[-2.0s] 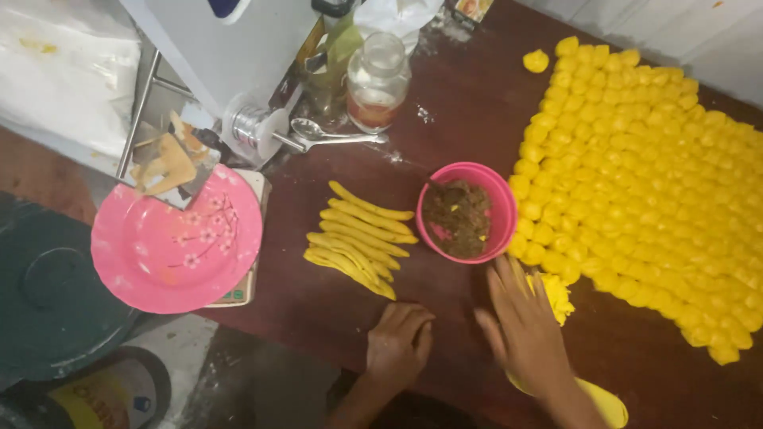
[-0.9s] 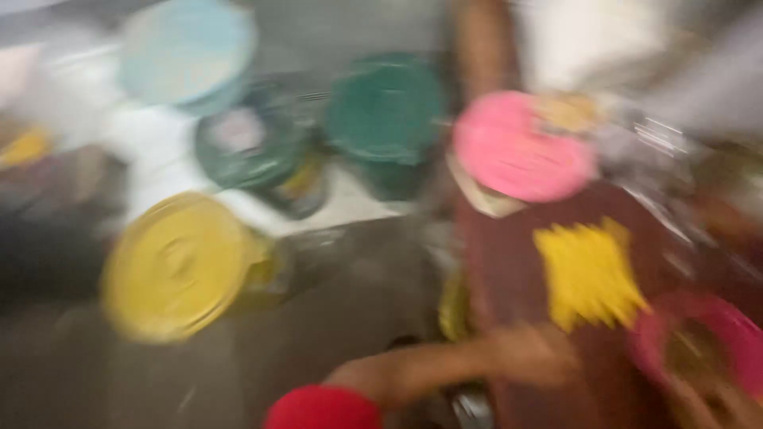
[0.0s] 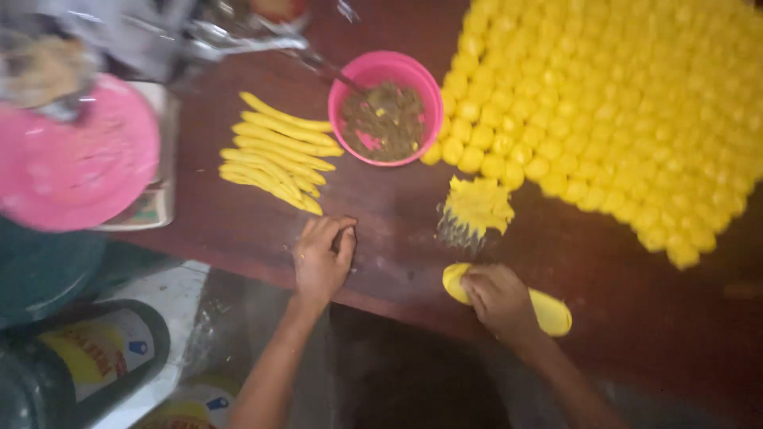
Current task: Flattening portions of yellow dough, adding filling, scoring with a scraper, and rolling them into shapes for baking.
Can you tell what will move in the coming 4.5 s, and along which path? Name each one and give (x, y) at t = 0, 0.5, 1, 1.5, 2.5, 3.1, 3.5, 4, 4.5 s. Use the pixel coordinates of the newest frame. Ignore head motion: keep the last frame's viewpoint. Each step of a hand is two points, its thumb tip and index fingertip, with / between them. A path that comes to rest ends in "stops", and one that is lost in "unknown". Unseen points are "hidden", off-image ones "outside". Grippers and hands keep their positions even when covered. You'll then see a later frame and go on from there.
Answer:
yellow dough piece: (508, 298) (508, 298) (497, 296) (506, 304) (505, 287) (512, 303) (511, 311) (501, 295) (492, 296)
left hand: (348, 229)/(350, 223) (437, 320)/(441, 313) (470, 308)/(481, 282) (485, 302)/(489, 295) (460, 267)/(466, 252) (460, 292)/(465, 282) (492, 311)/(520, 267) (498, 284)/(522, 247) (480, 298)/(502, 253)
right hand: (470, 286)/(472, 278) (506, 309)/(502, 302) (511, 333)/(522, 303) (498, 345)/(529, 311) (530, 329)/(549, 301) (560, 324)/(562, 318) (504, 320)/(547, 270) (499, 298)/(525, 251) (486, 303)/(510, 260)

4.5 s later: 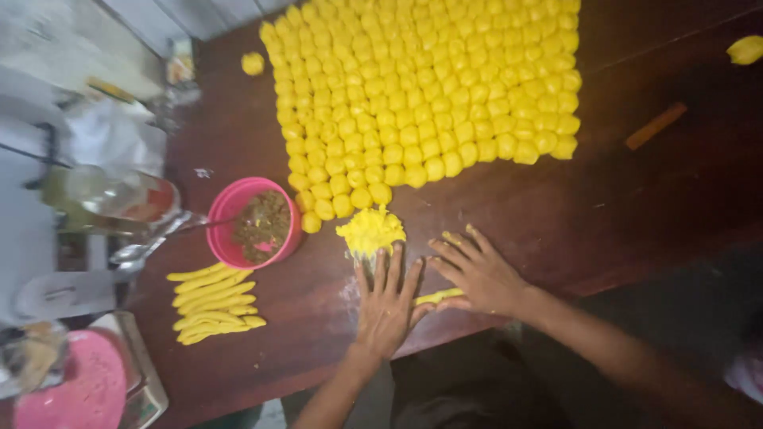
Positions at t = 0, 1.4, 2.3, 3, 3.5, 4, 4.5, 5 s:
yellow dough piece: (439, 297) (443, 281) (464, 296) (459, 293) (456, 291) (492, 285) (265, 304) (216, 325)
left hand: (434, 305)/(418, 258) (434, 292)/(425, 248) (378, 275)/(368, 264) (385, 260)/(314, 235) (361, 278)/(308, 237) (435, 320)/(427, 306) (193, 344)/(183, 326) (161, 398)/(146, 385)
right hand: (439, 306)/(433, 257) (448, 298)/(436, 248) (492, 291)/(497, 255) (490, 291)/(499, 251) (483, 296)/(489, 252) (510, 300)/(508, 283) (277, 333)/(269, 318) (327, 292)/(323, 286)

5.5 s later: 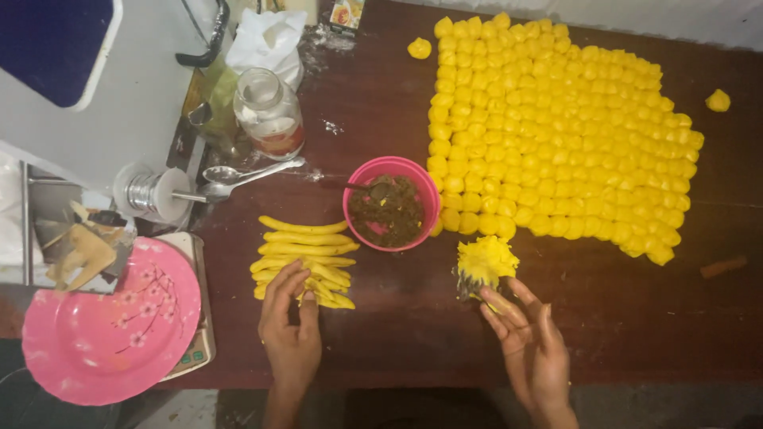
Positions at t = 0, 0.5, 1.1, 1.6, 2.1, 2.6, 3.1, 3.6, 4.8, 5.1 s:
yellow dough piece: (659, 254) (659, 254) (659, 254) (659, 254) (664, 253) (563, 336) (522, 323) (389, 413) (557, 312) (556, 299)
left hand: (308, 294)/(307, 272) (395, 317)/(395, 296) (562, 350)/(549, 302) (479, 333)/(452, 283) unknown
right hand: (551, 305)/(510, 282) (601, 309)/(580, 266) (668, 330)/(585, 278) (541, 316)/(574, 279) (688, 257)/(706, 254) (607, 342)/(610, 317) (536, 318)/(534, 314) (494, 336)/(503, 282) (628, 388)/(624, 371) (579, 352)/(595, 317)

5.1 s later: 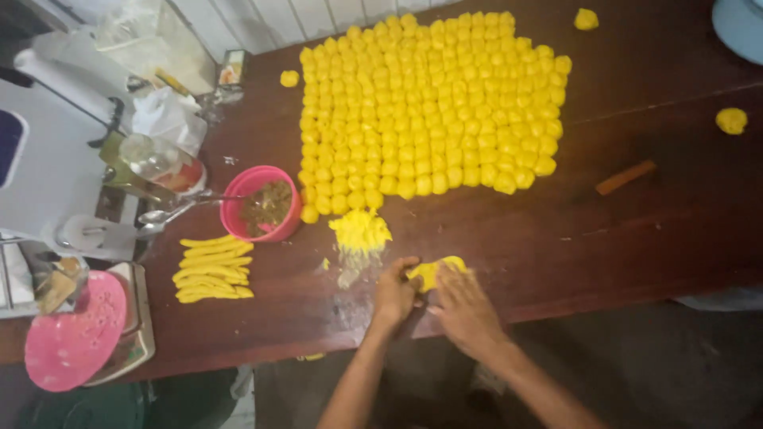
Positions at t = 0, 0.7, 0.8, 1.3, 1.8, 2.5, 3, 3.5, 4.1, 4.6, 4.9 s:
yellow dough piece: (435, 272) (421, 285) (424, 285) (414, 285) (382, 284) (416, 288) (407, 289) stops
left hand: (419, 284)/(417, 266) (393, 294)/(396, 282) (390, 290)/(391, 281) (372, 294)/(376, 286) (338, 289)/(344, 283) (311, 327)/(309, 320) (213, 387)/(216, 378) (200, 391)/(207, 384) (200, 407)/(201, 398) (303, 391)/(306, 383) (313, 342)/(314, 333)
right hand: (433, 315)/(442, 277) (384, 324)/(407, 302) (391, 339)/(407, 290) (399, 328)/(421, 277) (357, 323)/(366, 281) (438, 313)/(453, 274) (225, 274)/(218, 240) (255, 258)/(263, 248) (315, 248)/(321, 247) (378, 301)/(369, 297) (396, 314)/(380, 297)

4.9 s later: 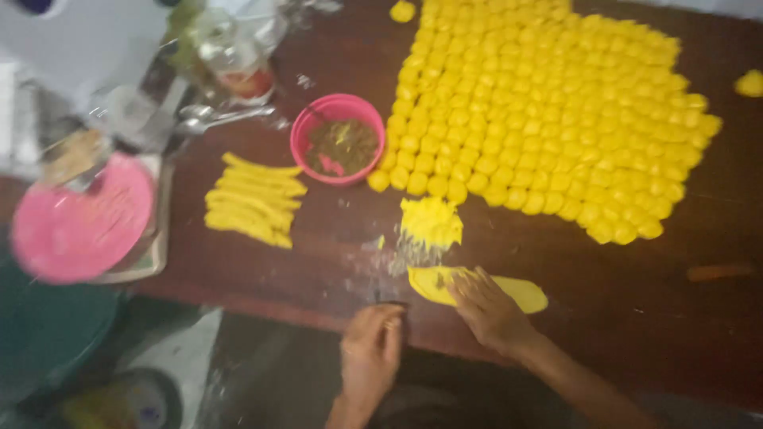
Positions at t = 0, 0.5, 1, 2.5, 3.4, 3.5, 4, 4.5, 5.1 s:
left hand: (389, 321)/(392, 311) (467, 340)/(458, 290) (486, 342)/(480, 297) (437, 268)/(437, 256) (479, 300)/(492, 246) (477, 299)/(491, 244) (470, 296)/(482, 262) (479, 297)/(489, 253) (484, 288)/(495, 236)
right hand: (468, 313)/(458, 290) (495, 344)/(506, 300) (518, 356)/(523, 313) (523, 281)/(522, 275) (480, 303)/(512, 240) (481, 306)/(511, 240) (481, 323)/(500, 265) (489, 300)/(504, 255) (491, 288)/(502, 241)

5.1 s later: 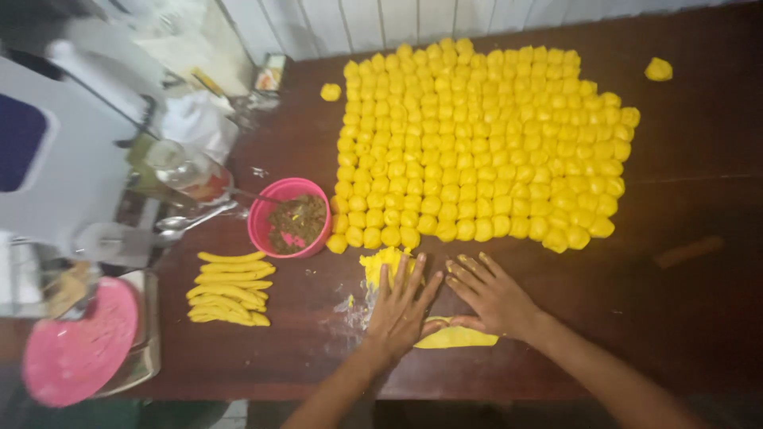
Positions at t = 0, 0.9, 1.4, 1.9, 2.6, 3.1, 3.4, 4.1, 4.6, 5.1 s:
yellow dough piece: (453, 336) (441, 333) (466, 346) (336, 327) hidden hidden hidden hidden hidden hidden
yellow dough ball: hidden hidden hidden hidden hidden (557, 233) (579, 233) hidden hidden (433, 314)
left hand: (445, 326)/(439, 272) (433, 330)/(432, 278) (448, 383)/(440, 346) (304, 344)/(300, 329) (228, 285)/(205, 252) (329, 300)/(327, 279) (619, 271)/(635, 251) (657, 392)/(674, 395) (628, 381)/(632, 390) (509, 302)/(513, 315)
right hand: (451, 324)/(449, 276) (450, 333)/(448, 277) (484, 346)/(481, 321) (354, 317)/(351, 297) (407, 343)/(408, 330) (591, 336)/(593, 327) (671, 355)/(672, 345) unknown

